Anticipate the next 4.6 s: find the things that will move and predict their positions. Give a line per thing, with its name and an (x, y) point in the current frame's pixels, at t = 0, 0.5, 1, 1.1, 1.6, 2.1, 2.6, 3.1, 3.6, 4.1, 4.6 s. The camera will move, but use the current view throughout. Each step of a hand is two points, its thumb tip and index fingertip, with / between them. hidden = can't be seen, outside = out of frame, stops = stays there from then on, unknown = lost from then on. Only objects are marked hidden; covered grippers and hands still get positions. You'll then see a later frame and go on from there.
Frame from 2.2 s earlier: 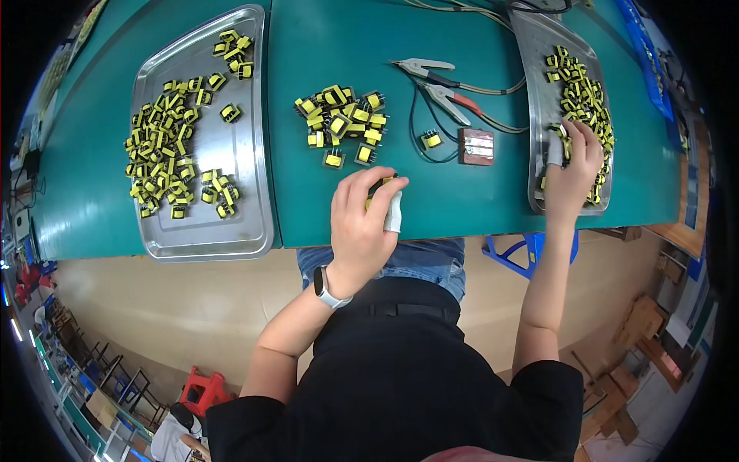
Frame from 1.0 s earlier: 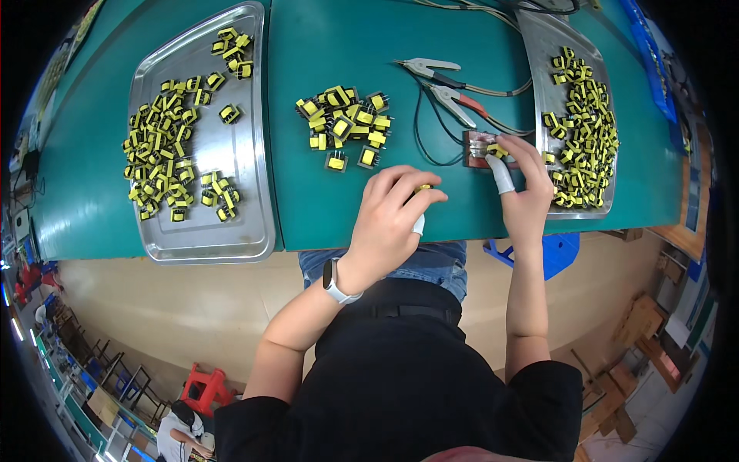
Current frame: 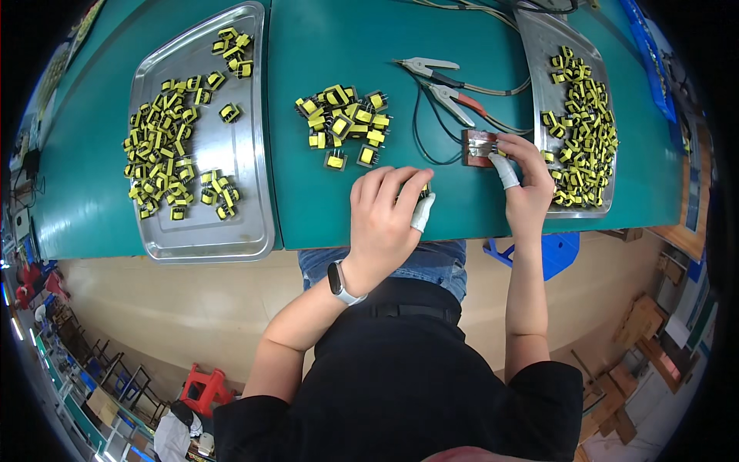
yellow and black transformer: (501, 151) hidden hidden hidden hidden (459, 208) (520, 170) (518, 169) (522, 166) (505, 190) hidden
yellow and black transformer: (423, 191) (445, 211) (499, 149) (499, 149) (499, 149) (451, 187) hidden hidden hidden hidden hidden
yellow and black transformer: hidden hidden (396, 204) (394, 198) (399, 196) (417, 205) (500, 151) (497, 150) (501, 148) (494, 159) hidden
yellow and black transformer: (367, 156) (367, 156) (367, 156) (367, 156) (367, 156) (367, 156) (367, 156) (398, 181) (391, 198) (401, 198) (452, 175)
left hand: (421, 199)/(427, 175) (427, 219)/(450, 188) (397, 211)/(405, 178) (396, 208)/(403, 176) (406, 211)/(396, 173) (416, 217)/(407, 186) (370, 181)/(360, 149) (393, 191)/(396, 167) (412, 215)/(394, 183) (414, 215)/(397, 175) (405, 206)/(397, 169)
right hand: (497, 161)/(499, 145) (445, 195)/(431, 182) (503, 141)/(504, 141) (501, 141)/(503, 142) (502, 140)/(503, 140) (473, 163)/(438, 177) (499, 163)/(499, 143) (496, 161)/(497, 144) (499, 160)/(501, 143) (502, 161)/(485, 149) (457, 177)/(457, 166)

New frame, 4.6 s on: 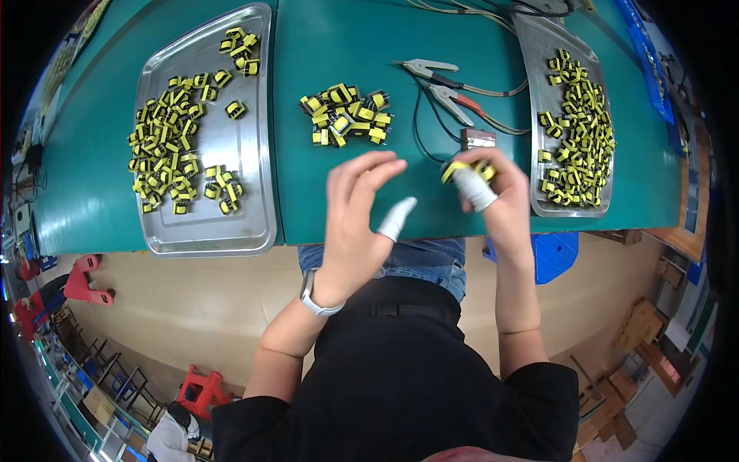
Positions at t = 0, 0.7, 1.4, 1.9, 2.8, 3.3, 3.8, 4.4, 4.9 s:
yellow and black transformer: (453, 172) (492, 165) hidden hidden hidden hidden hidden hidden hidden
yellow and black transformer: hidden (385, 178) (445, 179) (497, 152) (498, 150) hidden hidden hidden hidden
yellow and black transformer: hidden hidden hidden hidden (394, 171) (392, 171) (405, 181) (427, 190) (425, 212)
left hand: (406, 203)/(399, 165) (389, 193)/(384, 164) (419, 196)/(436, 169) (380, 154)/(399, 118) (386, 197)/(411, 169) (392, 197)/(413, 167) (388, 201)/(408, 157) (384, 197)/(399, 158) (387, 197)/(403, 162)
right hand: (458, 175)/(458, 165) (503, 172)/(498, 155) (459, 185)/(438, 157) (497, 167)/(489, 145) (498, 167)/(492, 146) (512, 161)/(512, 136) (540, 157)/(552, 132) (436, 199)/(430, 182) (422, 229)/(423, 207)

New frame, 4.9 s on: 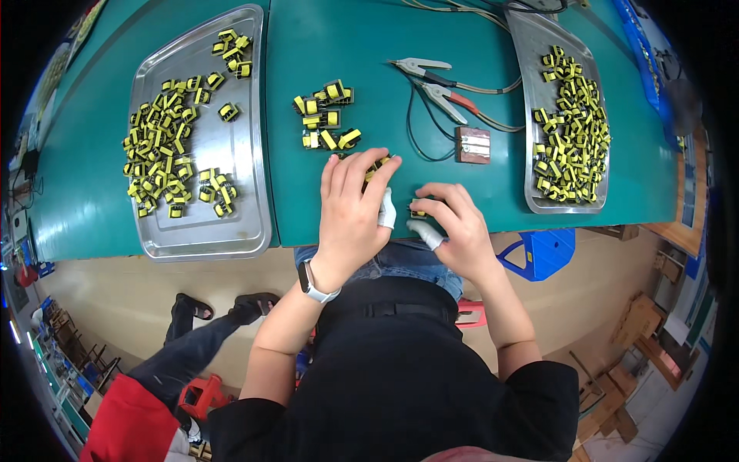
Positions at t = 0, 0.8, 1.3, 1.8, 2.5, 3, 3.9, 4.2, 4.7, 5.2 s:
yellow and black transformer: (419, 211) (489, 146) hidden hidden hidden hidden hidden hidden hidden hidden
yellow and black transformer: (376, 171) (390, 179) (429, 194) (490, 147) hidden hidden hidden hidden hidden hidden
yellow and black transformer: hidden hidden hidden (388, 179) (430, 187) (485, 146) (439, 186) hidden hidden hidden
yellow and black transformer: hidden hidden hidden hidden hidden hidden (361, 182) (361, 182) (359, 186) (382, 191)
left hand: (381, 198)/(396, 161) (404, 192)/(413, 177) (431, 213)/(425, 185) (389, 188)/(392, 162) (416, 214)/(411, 191) (376, 204)/(394, 184) (414, 216)/(411, 191) (380, 200)/(374, 172) (362, 196)/(357, 171) (381, 201)/(371, 175)
right hand: (416, 228)/(417, 206) (492, 139)/(493, 135) (445, 185)/(414, 181) (496, 160)/(491, 137) (442, 180)/(424, 175) (489, 162)/(484, 139) (421, 195)/(420, 176) (481, 147)/(484, 139) (496, 143)/(501, 138) (563, 144)/(589, 133)

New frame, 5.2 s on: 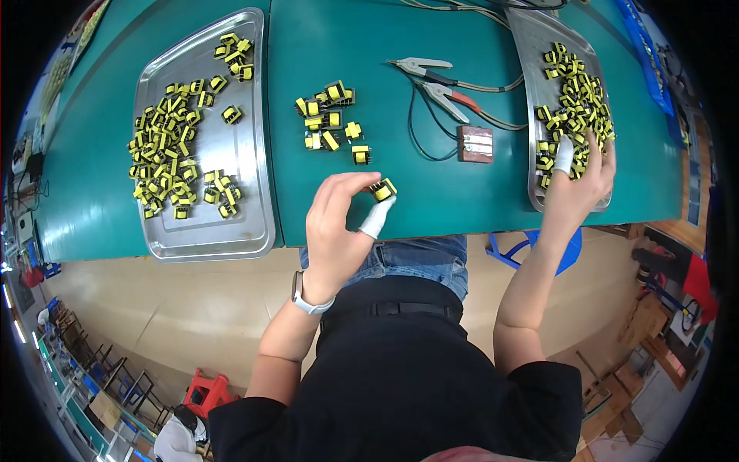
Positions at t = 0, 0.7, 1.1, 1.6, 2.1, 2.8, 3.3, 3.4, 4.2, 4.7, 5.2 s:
yellow and black transformer: (383, 191) (493, 155) (499, 147) (502, 148) hidden hidden hidden hidden hidden hidden hidden
yellow and black transformer: (361, 155) hidden hidden (411, 164) (439, 178) (495, 147) hidden hidden hidden hidden hidden
yellow and black transformer: hidden hidden hidden hidden hidden (383, 170) (432, 190) (431, 188) (495, 154) (480, 177) hidden
yellow and black transformer: hidden hidden (373, 121) (373, 121) (373, 121) (373, 121) (373, 121) (373, 121) (385, 131) (400, 133) (400, 133)
left hand: (384, 200)/(374, 175) (378, 123)/(358, 82) (393, 194)/(431, 171) (397, 180)/(416, 152) (428, 197)/(433, 163) (384, 181)/(386, 158) (439, 208)/(423, 178) (442, 209)/(425, 174) (374, 162)/(382, 133) (371, 166)/(384, 129) (417, 183)/(457, 147)
right hand: (567, 142)/(593, 130) (476, 168)/(489, 145) (486, 159)/(495, 139) (491, 156)/(495, 135) (447, 174)/(434, 158) (491, 134)/(494, 140) (458, 161)/(419, 166) (452, 169)/(423, 167) (507, 145)/(491, 142) (496, 166)/(484, 161) (450, 173)/(444, 155)

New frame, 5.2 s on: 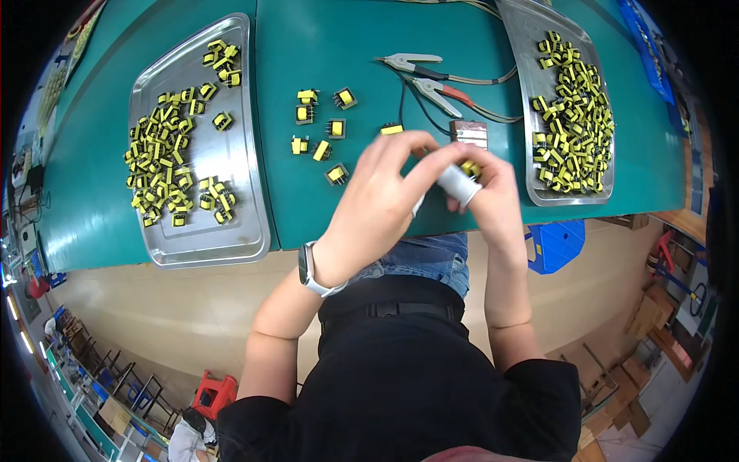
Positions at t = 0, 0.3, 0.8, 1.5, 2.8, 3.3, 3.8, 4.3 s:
yellow and black transformer: (391, 131) (403, 140) (425, 160) (494, 140) hidden hidden hidden hidden
yellow and black transformer: (336, 174) (337, 174) (338, 174) (340, 173) (446, 161) (490, 141) hidden hidden
yellow and black transformer: (344, 97) (344, 97) (344, 97) (344, 97) (344, 97) (349, 119) (372, 140) (372, 140)
yellow and black transformer: (336, 128) (336, 128) (336, 128) (336, 128) (336, 128) (340, 139) (344, 149) (347, 159)
left hand: (411, 181)/(450, 143) (371, 154)/(402, 130) (425, 179)/(415, 148) (355, 185)/(340, 160) (393, 170)/(406, 130) (359, 149)/(372, 119) (361, 167)/(370, 130) (339, 178)/(346, 130)
right hand: (445, 169)/(439, 152) (490, 136)/(490, 131) (497, 146)/(463, 139) (492, 130)/(503, 127) (445, 168)/(444, 151) (488, 142)/(487, 136) (568, 117)/(575, 98) (401, 152)/(402, 120)

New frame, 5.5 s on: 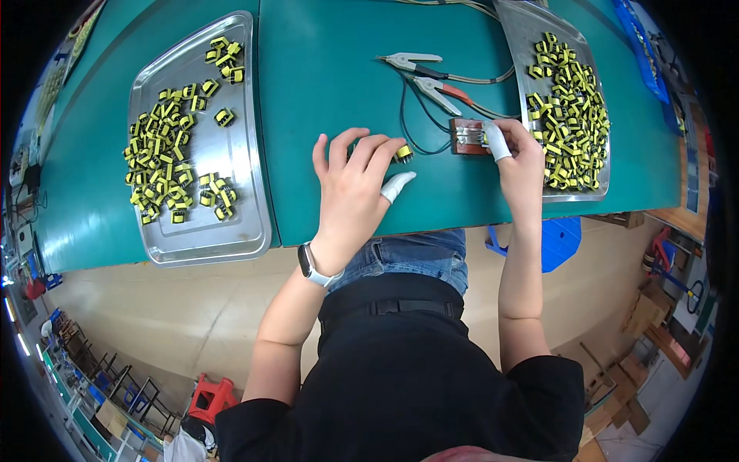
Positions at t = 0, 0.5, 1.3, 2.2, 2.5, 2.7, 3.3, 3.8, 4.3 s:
yellow and black transformer: hidden hidden (384, 177) (486, 141) (481, 141) (471, 152) hidden hidden hidden
yellow and black transformer: hidden hidden hidden (376, 151) (384, 158) (400, 175) (480, 139) hidden hidden
yellow and black transformer: (303, 140) (303, 140) (303, 140) (303, 140) (303, 140) (303, 140) (303, 140) (364, 171) (391, 176)
left hand: (400, 175)/(400, 146) (404, 189)/(430, 160) (384, 187)/(387, 166) (378, 162)/(383, 136) (397, 173)/(394, 146) (421, 195)/(405, 162) (339, 191)/(367, 153) (348, 187)/(360, 160) (378, 190)/(385, 163)
right hand: (489, 130)/(487, 126) (417, 183)/(417, 160) (480, 141)/(455, 140) (506, 152)/(480, 131) (480, 150)/(475, 134) (483, 147)/(460, 141) (477, 135)/(476, 128) (507, 121)/(511, 116) (474, 144)/(457, 125)

